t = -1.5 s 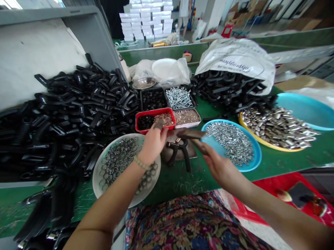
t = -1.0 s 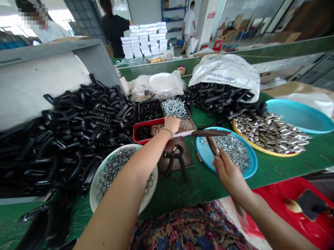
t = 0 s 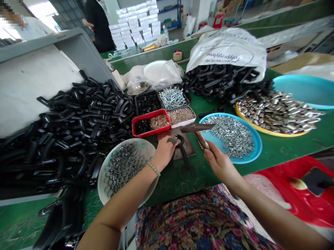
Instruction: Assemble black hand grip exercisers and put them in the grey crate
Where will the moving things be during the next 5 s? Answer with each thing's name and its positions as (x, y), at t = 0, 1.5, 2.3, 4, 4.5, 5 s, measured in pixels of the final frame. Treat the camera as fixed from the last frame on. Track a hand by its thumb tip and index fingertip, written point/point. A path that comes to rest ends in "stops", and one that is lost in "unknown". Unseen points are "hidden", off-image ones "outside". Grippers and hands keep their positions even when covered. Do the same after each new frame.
wooden-handled hammer: (205, 145) (228, 130) (248, 149) stops
black hand grip exerciser: (179, 147) (176, 148) (186, 144) (51, 217) hidden hidden
silver bolt: hidden hidden hidden hidden (175, 98) (174, 130)
left hand: (177, 144)/(175, 144) (146, 122)/(148, 125) (146, 123)/(147, 123) (34, 224)/(34, 235) unknown
right hand: (205, 150)/(201, 142) (224, 138)/(224, 130) (190, 146)/(190, 142) unknown

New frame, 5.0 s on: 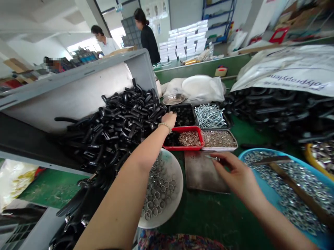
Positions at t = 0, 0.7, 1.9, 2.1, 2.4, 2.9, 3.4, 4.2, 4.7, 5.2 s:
silver bolt: (212, 158) (209, 170) (201, 185) (204, 192) (276, 198) (293, 208) (228, 205) (213, 186) (206, 177) (207, 178)
small black adjustment knob: hidden (202, 162) (204, 197) (231, 200) (285, 205) (302, 221) (238, 219) (218, 195) (213, 187) (211, 190)
black grip handle with adjustment housing: hidden hidden hidden hidden hidden hidden hidden hidden (125, 151) (155, 148)
left hand: (175, 120)/(176, 121) (206, 169)/(203, 159) (170, 166)/(169, 166) (199, 183)/(194, 174) (265, 197)/(262, 193) (276, 196)/(274, 195) (230, 199)/(226, 190) (210, 209)/(223, 212) (133, 157)/(127, 150) (158, 148)/(154, 139)
right hand: (215, 161)/(212, 156) (207, 169)/(204, 166) (209, 201)/(202, 196) (216, 209)/(204, 199) (292, 212)/(288, 199) (309, 225)/(302, 216) (245, 224)/(232, 213) (221, 196)/(217, 190) (215, 187)/(212, 181) (217, 195)/(206, 186)

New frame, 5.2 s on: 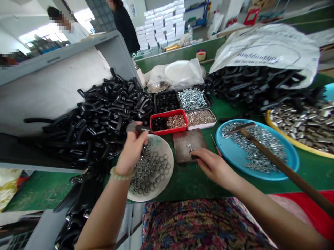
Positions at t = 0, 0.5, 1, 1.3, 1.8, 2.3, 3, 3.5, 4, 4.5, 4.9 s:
wooden-handled hammer: (273, 160) (273, 160) (273, 160) (273, 160) (273, 160) (273, 160) (273, 160) (273, 160) (248, 143) (228, 144) (275, 155)
small black adjustment knob: (194, 157) (199, 158) (203, 167) (204, 164) (201, 161) (196, 152) (194, 152) (194, 151) (194, 152) (194, 152) (174, 130)
black grip handle with adjustment housing: (142, 132) (179, 146) (189, 156) (190, 158) (189, 157) (193, 144) (193, 144) (193, 144) (193, 145) (193, 145) (184, 135)
left hand: (144, 131)/(140, 124) (187, 146)/(180, 141) (199, 163)/(193, 155) (202, 167)/(192, 153) (199, 161)/(193, 151) (193, 153)/(195, 144) (193, 153)/(192, 140) (193, 153)/(192, 139) (194, 153)/(191, 144) (193, 153)/(194, 141) (176, 128)/(183, 128)
right hand: (199, 159)/(190, 155) (207, 163)/(197, 158) (206, 168)/(200, 166) (206, 165)/(205, 158) (202, 161)/(198, 154) (179, 118)/(179, 119) (194, 133)/(190, 135) (194, 141)/(194, 143) (239, 140)/(239, 135) (221, 142)/(217, 135) (306, 116)/(310, 115)

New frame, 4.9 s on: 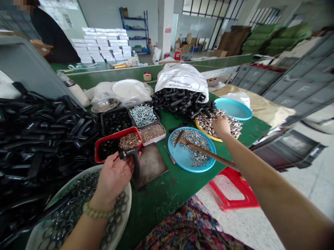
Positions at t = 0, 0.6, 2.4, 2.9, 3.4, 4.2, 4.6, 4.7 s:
small black adjustment knob: (122, 155) (131, 164) hidden hidden hidden hidden hidden hidden
black grip handle with adjustment housing: (134, 156) (141, 164) (142, 178) (145, 194) (145, 192) (142, 176) stops
shiny metal spring: hidden (194, 123) (128, 162) (144, 166) (147, 162) (150, 164) stops
curved black grip handle: hidden hidden hidden (170, 186) (163, 190) (137, 165) stops
left hand: (124, 152)/(133, 149) (147, 167)/(135, 154) (133, 165)/(135, 168) (146, 173)/(146, 176) (149, 169)/(146, 173) (124, 141)/(125, 141) (123, 137)/(124, 137) (123, 138)/(125, 137)
right hand: (210, 120)/(212, 119) (186, 136)/(185, 132) unknown

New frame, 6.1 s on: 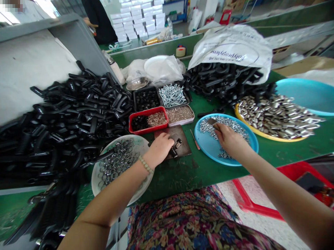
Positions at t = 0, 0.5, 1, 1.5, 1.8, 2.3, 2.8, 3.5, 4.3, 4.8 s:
wooden-handled hammer: (224, 133) (218, 137) (204, 143) (193, 137) (216, 131) (243, 145) stops
shiny metal spring: (177, 145) (178, 145) (179, 140) (178, 139) (178, 139) (172, 140) stops
curved black grip handle: (175, 141) (174, 140) (170, 141) (170, 138) (170, 137) (178, 153) stops
left hand: (172, 143)/(171, 147) (172, 145)/(171, 148) (173, 149)/(173, 141) (171, 151)/(168, 136) (171, 153)/(172, 145) (168, 147)/(165, 150) (176, 109)/(176, 112) (173, 113)/(174, 115) (171, 143)/(169, 144) (171, 148)/(170, 148)
right hand: (215, 131)/(213, 125) (210, 135)/(207, 128) (198, 141)/(193, 136) (184, 139)/(179, 133) (208, 132)/(207, 125) (182, 115)/(183, 114) (182, 111)/(180, 111) (178, 129)/(177, 130) (175, 136)/(176, 137) (176, 134)/(176, 135)

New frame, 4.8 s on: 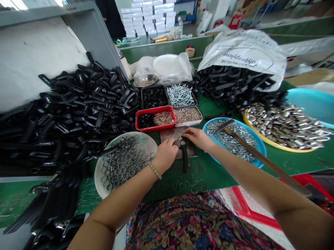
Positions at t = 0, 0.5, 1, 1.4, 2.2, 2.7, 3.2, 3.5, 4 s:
wooden-handled hammer: (254, 153) (254, 153) (239, 140) (206, 142) (199, 144) (218, 145) (219, 149) (214, 148) (215, 151)
left hand: (178, 148)/(177, 148) (178, 152)/(177, 150) (179, 153)/(176, 153) (178, 152)/(176, 152) (177, 150)/(174, 147) (183, 115)/(182, 116) (186, 112)/(185, 114) (181, 140)/(181, 139) (182, 147)/(180, 147)
right hand: (184, 135)/(183, 136) (184, 137)/(183, 138) (231, 138)/(235, 133) (209, 145)/(204, 135) (200, 147)/(195, 137) (216, 149)/(213, 137) (216, 152)/(212, 143) (212, 152)/(208, 143) (212, 154)/(209, 145)

